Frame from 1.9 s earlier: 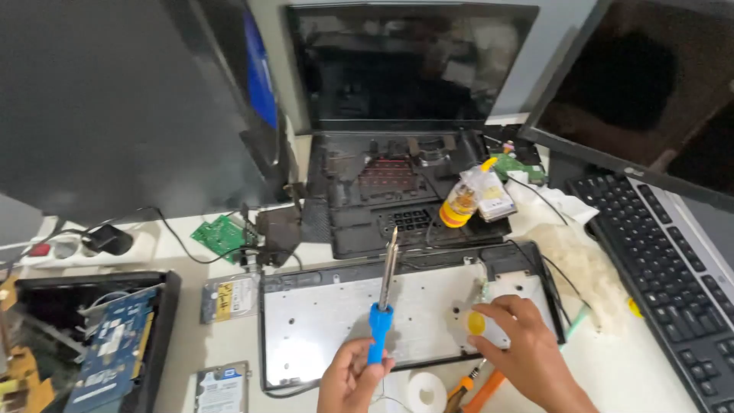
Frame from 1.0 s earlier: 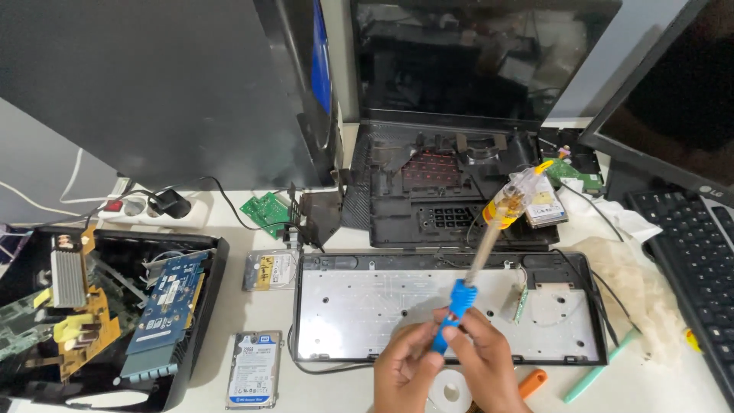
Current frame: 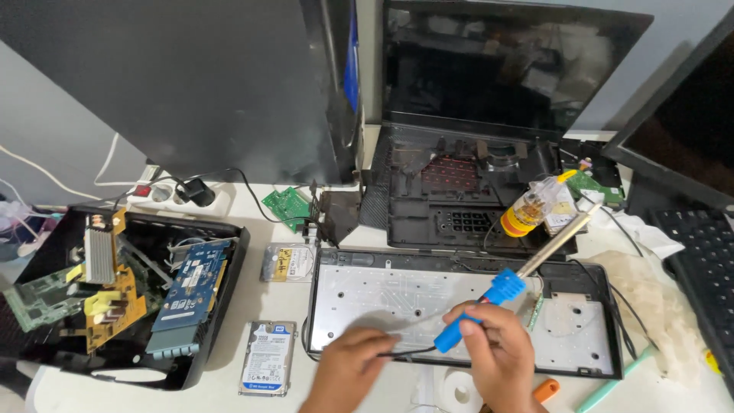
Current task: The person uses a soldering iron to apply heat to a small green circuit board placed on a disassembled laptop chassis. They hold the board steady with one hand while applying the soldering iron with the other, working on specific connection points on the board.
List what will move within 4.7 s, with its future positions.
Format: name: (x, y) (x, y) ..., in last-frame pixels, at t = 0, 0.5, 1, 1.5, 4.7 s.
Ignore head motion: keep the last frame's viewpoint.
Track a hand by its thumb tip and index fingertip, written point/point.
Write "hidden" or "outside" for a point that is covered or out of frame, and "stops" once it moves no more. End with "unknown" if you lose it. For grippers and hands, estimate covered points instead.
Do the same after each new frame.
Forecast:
blue-handled soldering iron: (506, 287) (551, 289) (629, 323) (605, 342) hidden
small narrow green circuit board: (536, 311) (536, 311) (536, 311) (536, 311) (520, 291)
left hand: (388, 356)/(401, 339) (335, 327)/(341, 298) (332, 287)/(334, 274) (303, 280)/(309, 269) (496, 290)/(496, 297)
right hand: (468, 326)/(469, 315) (480, 335)/(494, 310) (540, 340)/(565, 349) (528, 376)/(530, 396) unknown

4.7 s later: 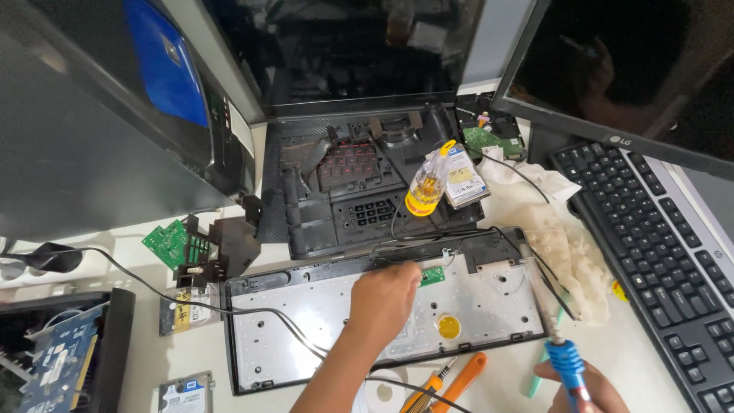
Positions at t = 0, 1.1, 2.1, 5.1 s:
blue-handled soldering iron: hidden (538, 381) (517, 338) hidden
small round yellow flux container: (448, 327) (448, 327) (385, 300) hidden
small narrow green circuit board: (429, 276) (441, 289) (441, 289) (328, 284)
left hand: (410, 279)/(411, 286) (426, 331)/(423, 320) (390, 318)/(382, 280) (340, 280)/(342, 289)

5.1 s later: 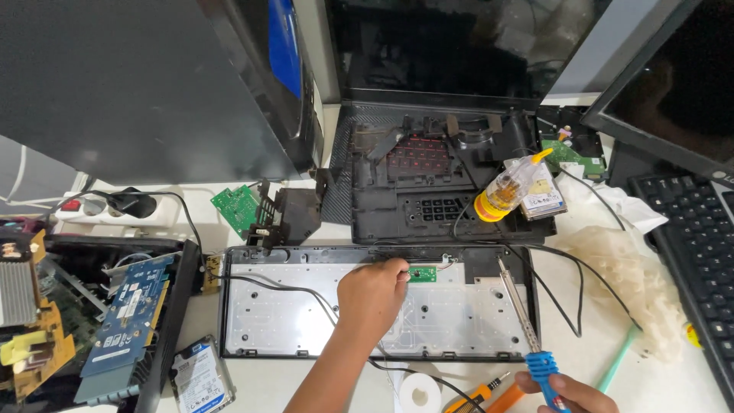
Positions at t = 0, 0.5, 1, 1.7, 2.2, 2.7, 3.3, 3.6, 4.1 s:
blue-handled soldering iron: hidden hidden (525, 366) (550, 366) (554, 369) (557, 369) (540, 367) (535, 367) (514, 338)
small round yellow flux container: hidden hidden (375, 303) (423, 339) (462, 343) (454, 323) (427, 299) stops
small narrow green circuit board: (420, 274) (421, 287) (440, 308) stops
left hand: (399, 273)/(400, 282) (411, 283)/(400, 260) (346, 298)/(349, 302) (409, 321)/(410, 326) (439, 358)/(440, 363) (465, 366)/(473, 344) (433, 345)/(435, 342) (420, 326)/(426, 326) (396, 298)/(406, 296)

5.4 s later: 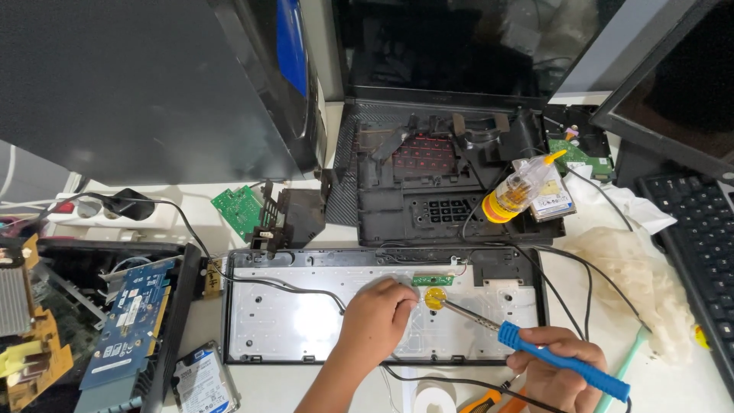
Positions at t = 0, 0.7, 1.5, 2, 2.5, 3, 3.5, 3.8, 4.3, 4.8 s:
blue-handled soldering iron: (510, 335) (515, 340) (514, 343) (510, 345) (508, 344) (499, 344) (499, 347) (507, 350) (502, 347) (497, 346)
left hand: (410, 298)/(416, 301) (413, 303)/(416, 308) (418, 296)/(410, 305) (416, 299)/(408, 307) (399, 306)/(406, 309) (388, 312)/(403, 312) (399, 310)/(398, 303) (410, 301)/(409, 304) (411, 304)/(411, 308) (421, 313)/(407, 302)
right hand: (577, 372)/(555, 346) (583, 381)/(559, 352) (576, 388)/(557, 357) (573, 393)/(552, 360) (569, 393)/(551, 361) (557, 389)/(537, 361) (549, 390)/(538, 367) (562, 396)/(549, 367) (558, 395)/(542, 366) (543, 390)/(536, 369)

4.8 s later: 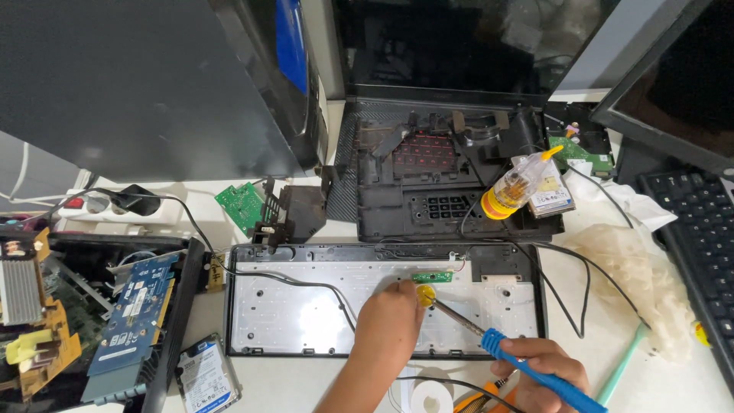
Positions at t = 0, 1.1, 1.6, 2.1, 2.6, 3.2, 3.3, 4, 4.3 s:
blue-handled soldering iron: (493, 341) (489, 342) (486, 341) (487, 344) (490, 347) (505, 347) stops
left hand: (420, 308)/(406, 297) (397, 321)/(406, 292) (396, 316)/(405, 300) (404, 307)/(406, 301) (401, 309)/(406, 300) (400, 317)/(407, 291) (399, 317)/(407, 292) (396, 315)/(404, 301) (399, 309)/(404, 297)
right hand: (538, 384)/(532, 363) (533, 382)/(524, 364) (523, 379)/(520, 368) (520, 377)/(521, 369) (526, 382)/(528, 370) (555, 397)/(548, 368) stops

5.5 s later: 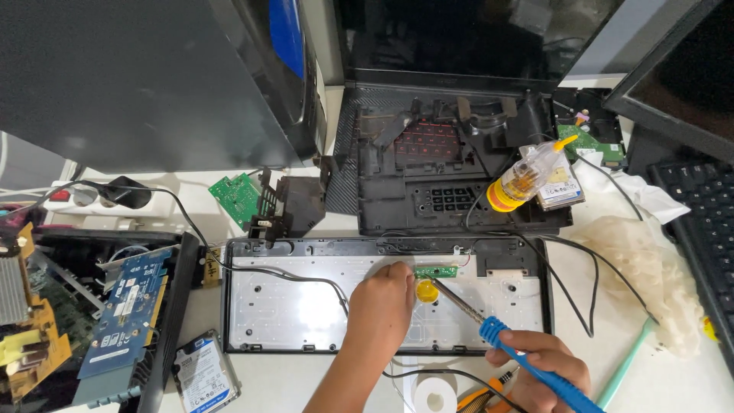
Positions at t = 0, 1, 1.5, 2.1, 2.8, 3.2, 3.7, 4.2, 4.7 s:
blue-handled soldering iron: (493, 330) (492, 323) (493, 323) (491, 322) (500, 318) (508, 315) (504, 314) stops
left hand: (410, 279)/(405, 282) (409, 279)/(406, 277) (409, 278)/(405, 280) (410, 278)/(405, 282) (392, 284)/(398, 281) (390, 289)/(403, 280) (383, 297)/(400, 281) (381, 291)/(400, 278) (398, 285)/(405, 294)
right hand: (541, 382)/(532, 354) (552, 372)/(534, 345) (553, 369)/(532, 343) (550, 370)/(532, 342) (562, 362)/(545, 334) (578, 360)/(557, 330) (571, 356)/(551, 330) stops

